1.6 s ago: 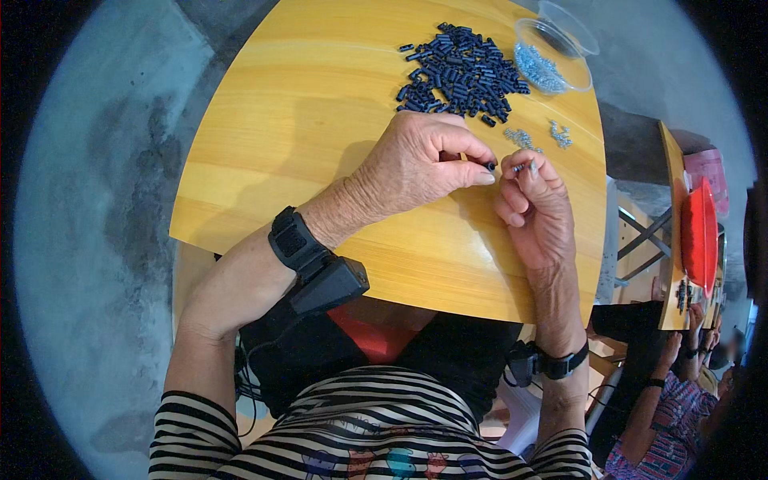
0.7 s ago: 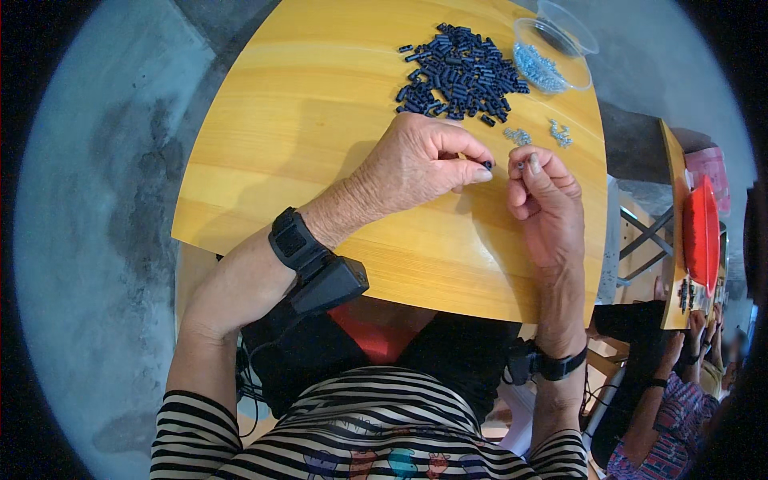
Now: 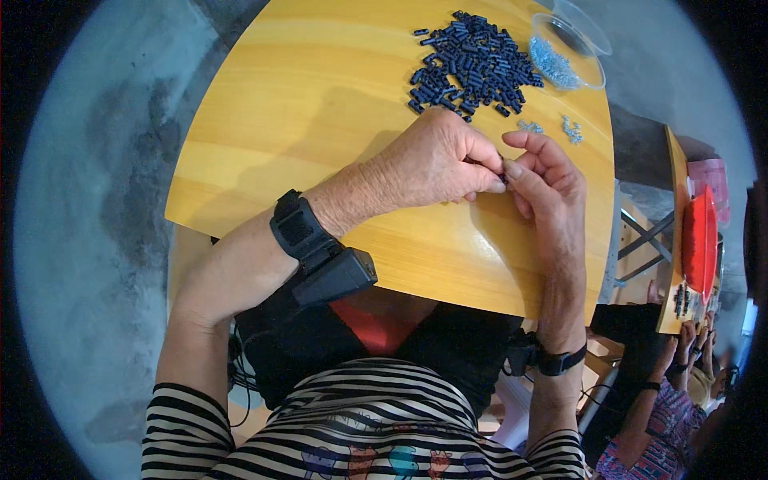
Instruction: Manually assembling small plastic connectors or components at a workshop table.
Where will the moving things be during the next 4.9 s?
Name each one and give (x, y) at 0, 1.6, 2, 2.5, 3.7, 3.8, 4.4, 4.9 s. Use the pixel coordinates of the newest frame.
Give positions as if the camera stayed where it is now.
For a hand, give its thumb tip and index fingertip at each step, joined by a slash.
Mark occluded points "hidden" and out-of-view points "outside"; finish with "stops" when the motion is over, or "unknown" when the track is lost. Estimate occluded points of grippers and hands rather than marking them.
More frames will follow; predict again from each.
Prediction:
black plastic connector body: (503, 178) (506, 162) (499, 170) (500, 165) hidden hidden (511, 168) (509, 170)
left hand: (497, 184)/(496, 182) (503, 168)/(498, 168) (499, 162)/(497, 168) (498, 155)/(496, 163) (504, 171)/(498, 172) (503, 173)/(497, 174) (505, 176)/(504, 171) (499, 175)/(502, 170)
right hand: (508, 167)/(510, 141) (513, 168)/(514, 160) (511, 169)/(514, 161) (502, 175)/(510, 159) (504, 180)/(516, 164) (506, 181)/(517, 164) (521, 170)/(514, 149) (516, 170)/(511, 149)

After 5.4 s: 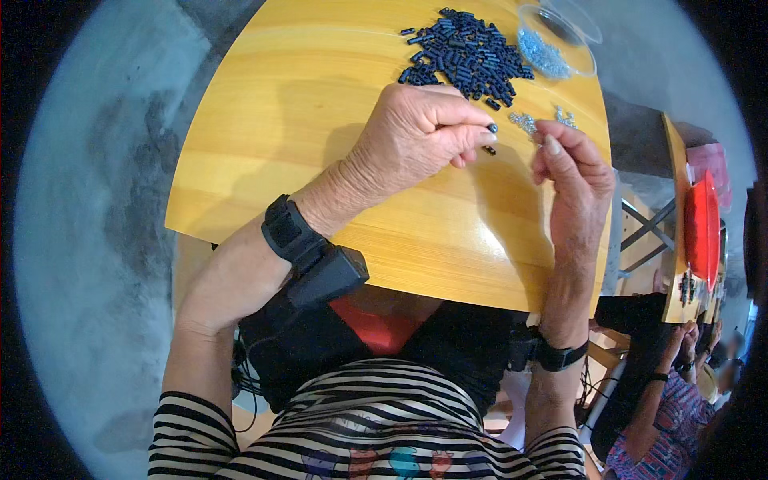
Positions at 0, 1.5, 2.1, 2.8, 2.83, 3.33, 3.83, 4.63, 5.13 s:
black plastic connector body: (492, 127) (495, 148) (494, 154) (489, 154) (489, 153) (494, 152) (486, 163) stops
black plastic connector cap: (490, 150) (509, 145) (505, 151) (502, 151) (502, 151) (501, 151) hidden hidden (490, 158)
left hand: (484, 139)/(490, 133) (491, 158)/(487, 152) (487, 159)/(481, 154) (484, 165)/(479, 171) (484, 164)/(479, 171) (489, 162)/(486, 159) (479, 167)/(478, 160) stops
right hand: (540, 146)/(535, 131) (521, 144)/(514, 135) (510, 152)/(508, 143) (496, 162)/(495, 153) (495, 161)/(494, 151) (510, 142)/(500, 130) (490, 155)/(486, 141) (487, 151)/(481, 140) (536, 122)/(513, 120)

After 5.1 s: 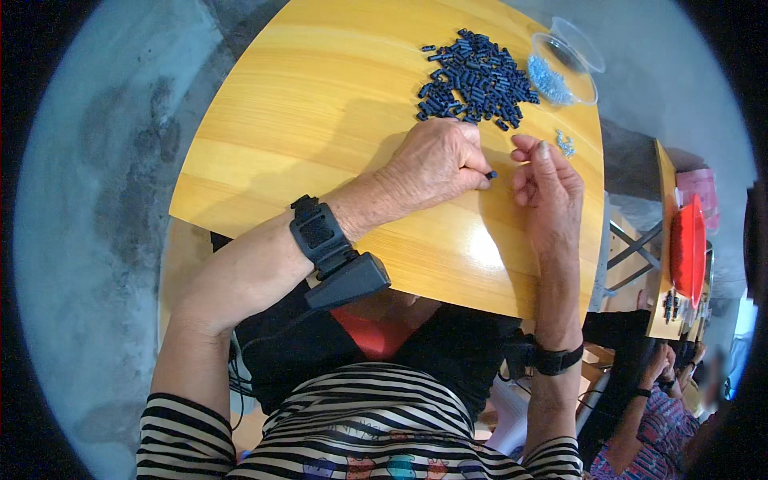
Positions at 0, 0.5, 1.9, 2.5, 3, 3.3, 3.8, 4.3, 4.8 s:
black plastic connector body: (490, 176) (490, 176) hidden hidden hidden (489, 177) (543, 190) hidden hidden
left hand: (482, 181)/(479, 173) (479, 181)/(477, 173) (478, 180)/(472, 166) (483, 180)/(475, 154) (478, 177)/(471, 168) (482, 183)/(480, 173) (487, 189)/(481, 179) (427, 97)/(424, 92) (418, 121)/(420, 113)
right hand: (540, 144)/(518, 141) (534, 77)/(487, 72) (477, 104)/(448, 84) (459, 104)/(448, 84) (464, 103)/(459, 85) (500, 181)/(505, 174) (554, 193)/(555, 186) (625, 245)/(627, 238) (551, 180)/(549, 168)

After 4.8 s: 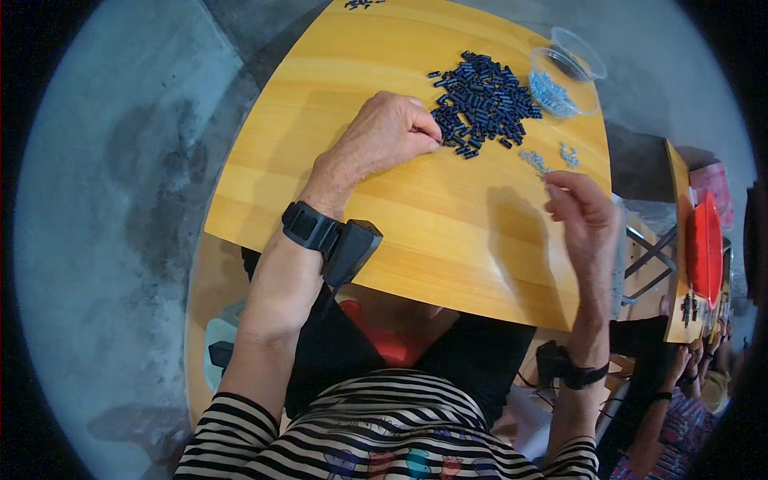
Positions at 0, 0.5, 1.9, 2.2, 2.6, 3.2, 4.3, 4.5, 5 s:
black plastic connector body: hidden hidden hidden (496, 170) (510, 211) (506, 199) (514, 189) stops
left hand: (430, 145)/(432, 137) (438, 119)/(439, 111) (500, 190)/(503, 185) (489, 170)/(492, 164) (501, 211)/(506, 205) (500, 202)/(504, 196) (508, 193)/(511, 186) stops
right hand: (556, 193)/(553, 182) (476, 186)/(470, 169) (518, 213)/(519, 197) (520, 219)/(521, 202) (552, 181)/(553, 176) (543, 172)/(544, 170) (550, 175)/(537, 169) (548, 178)/(535, 170) (536, 184)/(528, 167)

